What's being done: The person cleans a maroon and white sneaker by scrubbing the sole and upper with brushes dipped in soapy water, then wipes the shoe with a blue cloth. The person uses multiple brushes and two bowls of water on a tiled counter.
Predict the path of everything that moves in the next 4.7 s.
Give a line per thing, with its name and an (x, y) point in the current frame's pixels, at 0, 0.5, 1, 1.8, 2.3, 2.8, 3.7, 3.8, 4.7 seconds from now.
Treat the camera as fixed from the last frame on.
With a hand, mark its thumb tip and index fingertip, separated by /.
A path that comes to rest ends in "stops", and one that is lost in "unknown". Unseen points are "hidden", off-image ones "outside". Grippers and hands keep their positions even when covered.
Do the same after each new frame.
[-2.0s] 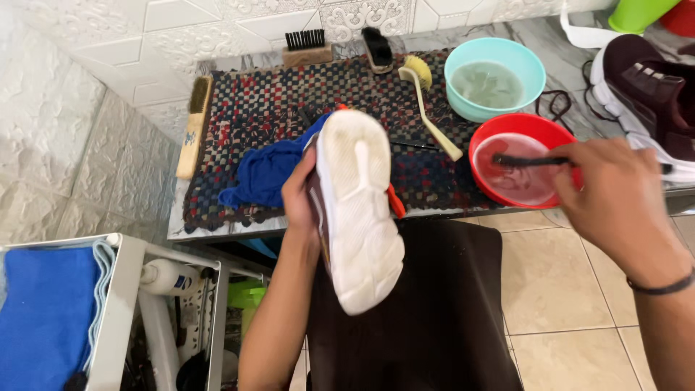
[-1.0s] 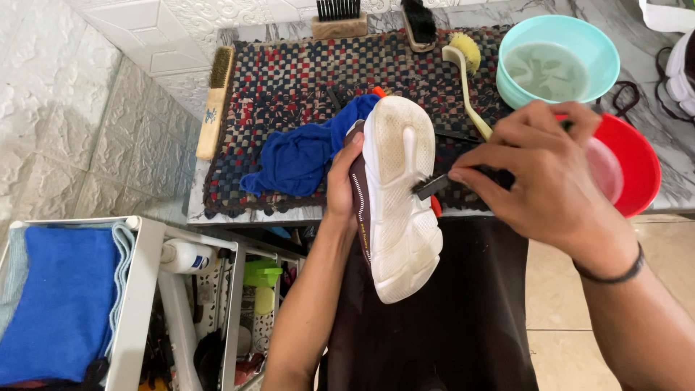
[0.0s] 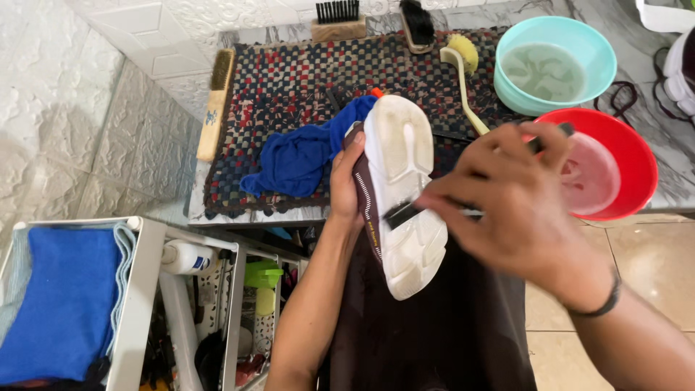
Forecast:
maroon and white sneaker: (401, 197) (402, 198) (400, 198) (399, 213) (408, 251) (413, 258) (392, 245) (389, 247) (389, 184)
slim black brush: (472, 177) (482, 167) (466, 183) (462, 183) (519, 159) (535, 166) (514, 233) (497, 231) (564, 180)
left hand: (363, 143)/(381, 133) (365, 144)/(385, 135) (364, 146)/(377, 142) (360, 152)/(382, 137) (384, 168)/(415, 157) (385, 179)/(406, 168) (332, 195)/(352, 169) (328, 191)/(380, 162) (352, 130)/(398, 127)
right hand: (415, 201)/(429, 199) (449, 181)/(448, 184) (431, 202)/(429, 197) (427, 218)/(424, 216) (475, 225)/(464, 214) (474, 228)/(482, 222) (472, 258)/(473, 251) (458, 258)/(457, 256) (542, 193)/(538, 195)

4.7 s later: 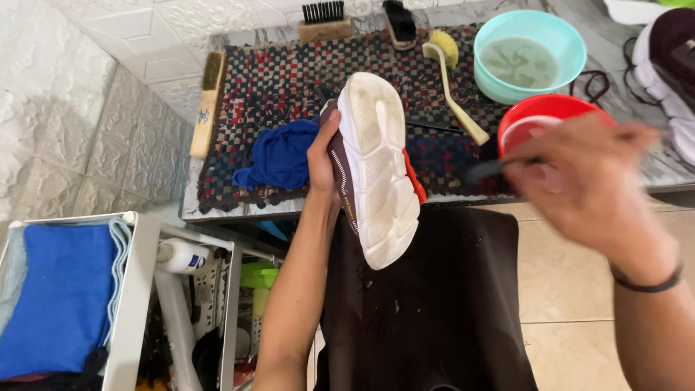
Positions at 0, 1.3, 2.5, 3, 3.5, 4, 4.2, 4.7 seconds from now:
slim black brush: (538, 159) (450, 170) (444, 163) (427, 186) (468, 154) (445, 190) (443, 197) (602, 50)
left hand: (338, 119)/(383, 117) (342, 125)/(361, 109) (340, 127)/(358, 108) (339, 129)/(357, 124) (339, 129)/(352, 114) (341, 130)/(359, 121) (340, 133)/(351, 121) (334, 132)/(348, 113)
right hand: (518, 173)/(514, 174) (419, 191)/(413, 197) (415, 187)/(414, 187) (396, 218)/(395, 218) (437, 180)/(429, 184) (415, 218)/(424, 235) (415, 228)/(422, 234) (598, 68)/(588, 51)

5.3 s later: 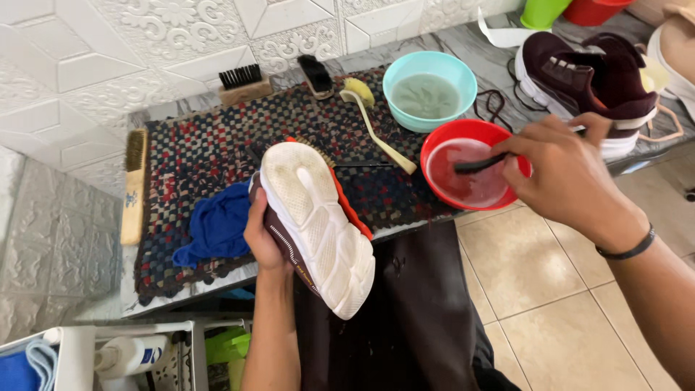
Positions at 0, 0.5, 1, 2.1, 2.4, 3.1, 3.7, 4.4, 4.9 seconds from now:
maroon and white sneaker: (317, 228) (318, 228) (317, 228) (314, 232) (278, 248) (297, 245) (327, 238) stops
slim black brush: (521, 152) (523, 161) (522, 164) (411, 126) (365, 168) stops
orange long-handled brush: (340, 193) (340, 193) (340, 193) (340, 193) (340, 193) (379, 116) (474, 94) (514, 167) (505, 141)
left hand: (263, 198)/(310, 173) (263, 197)/(280, 176) (263, 197)/(279, 179) (264, 200)/(288, 179) (210, 215)/(228, 189) (237, 209)/(257, 184) (278, 197)/(296, 177) (280, 195)/(296, 174) (287, 195)/(307, 177)
right hand: (510, 167)/(497, 162) (512, 178)/(501, 173) (519, 174)/(497, 167) (407, 134)/(386, 138) (359, 179)/(351, 161) (397, 134)/(410, 132) (464, 101)/(475, 95) (511, 181)/(523, 166) (510, 151)/(502, 141)

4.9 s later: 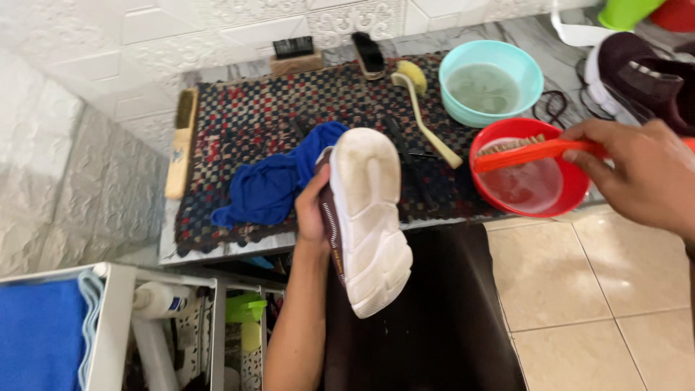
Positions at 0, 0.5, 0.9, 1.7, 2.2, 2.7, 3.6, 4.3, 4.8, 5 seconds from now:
maroon and white sneaker: (367, 222) (368, 230) (370, 231) (372, 229) (370, 237) (372, 234) (373, 236) (376, 231) (374, 235) (374, 230)
orange long-handled brush: (570, 147) (428, 95) (401, 113) (408, 85) (387, 129) (390, 107) (387, 139) (406, 98) (396, 142) (412, 119)
left hand: (329, 173)/(350, 157) (346, 179)/(366, 173) (351, 176)/(369, 176) (354, 178)/(373, 173) (353, 182)/(370, 173) (357, 180)/(372, 178) (354, 177)/(366, 177) (358, 176)/(371, 174) (355, 178)/(368, 182) (355, 176)/(368, 179)
right hand: (572, 159)/(564, 147) (411, 101)/(445, 110) (393, 127)/(407, 131) (405, 89)/(421, 91) (380, 142)/(395, 154) (386, 127)/(397, 129) (369, 154)/(388, 166) (402, 103)/(411, 117) (380, 155)/(399, 167) (411, 129)/(419, 145)

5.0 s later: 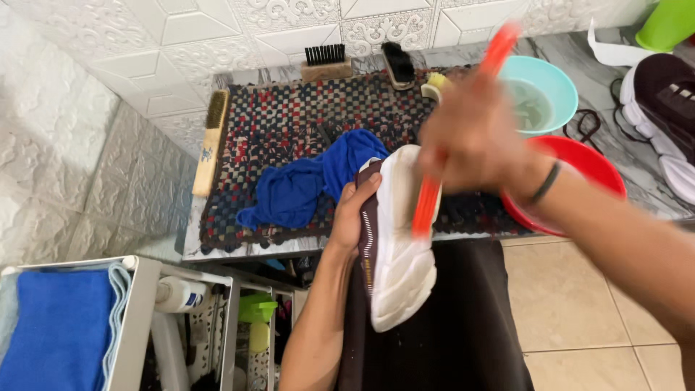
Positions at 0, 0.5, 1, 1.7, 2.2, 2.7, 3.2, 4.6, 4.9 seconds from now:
orange long-handled brush: (453, 133) (472, 105) (460, 110) (561, 66) (589, 106) (633, 141) (616, 194) (614, 204) (610, 204)
right hand: (446, 142)/(453, 158) (460, 110)/(477, 123) (454, 114)/(459, 128) (545, 54)/(552, 73) (572, 123)/(569, 108) (633, 166)/(634, 146) (618, 215)/(617, 202) (620, 226)/(618, 212) (610, 225)/(612, 212)

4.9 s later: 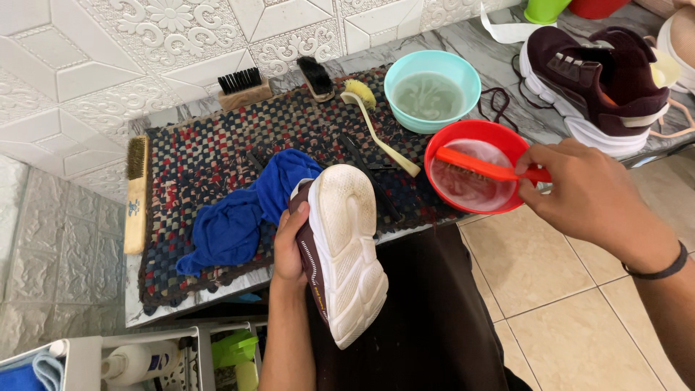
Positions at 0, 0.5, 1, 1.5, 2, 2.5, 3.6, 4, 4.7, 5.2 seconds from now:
maroon and white sneaker: (342, 254) (342, 255) (342, 255) (343, 254) (345, 267) (375, 307) (393, 387) (390, 332) (386, 299) (382, 292)
orange long-handled brush: (521, 174) (521, 173) (515, 173) (514, 168) (523, 168) (548, 197) (464, 243) (471, 180) (446, 217) (452, 180)
left hand: (308, 210)/(324, 191) (308, 211)/(327, 194) (308, 212)/(324, 193) (309, 211)/(325, 192) (308, 218)/(328, 196) (363, 271)/(372, 242) (405, 338)/(400, 356) (394, 295)/(402, 288) (394, 263)/(392, 270) (385, 260)/(391, 239)
right hand: (525, 193)/(525, 181) (524, 193)/(523, 180) (521, 191)/(517, 182) (520, 187)/(519, 170) (533, 188)/(524, 166) (545, 225)/(539, 189) (441, 253)/(466, 258) (448, 187)/(472, 194) (424, 220)/(450, 228) (453, 178)/(465, 190)

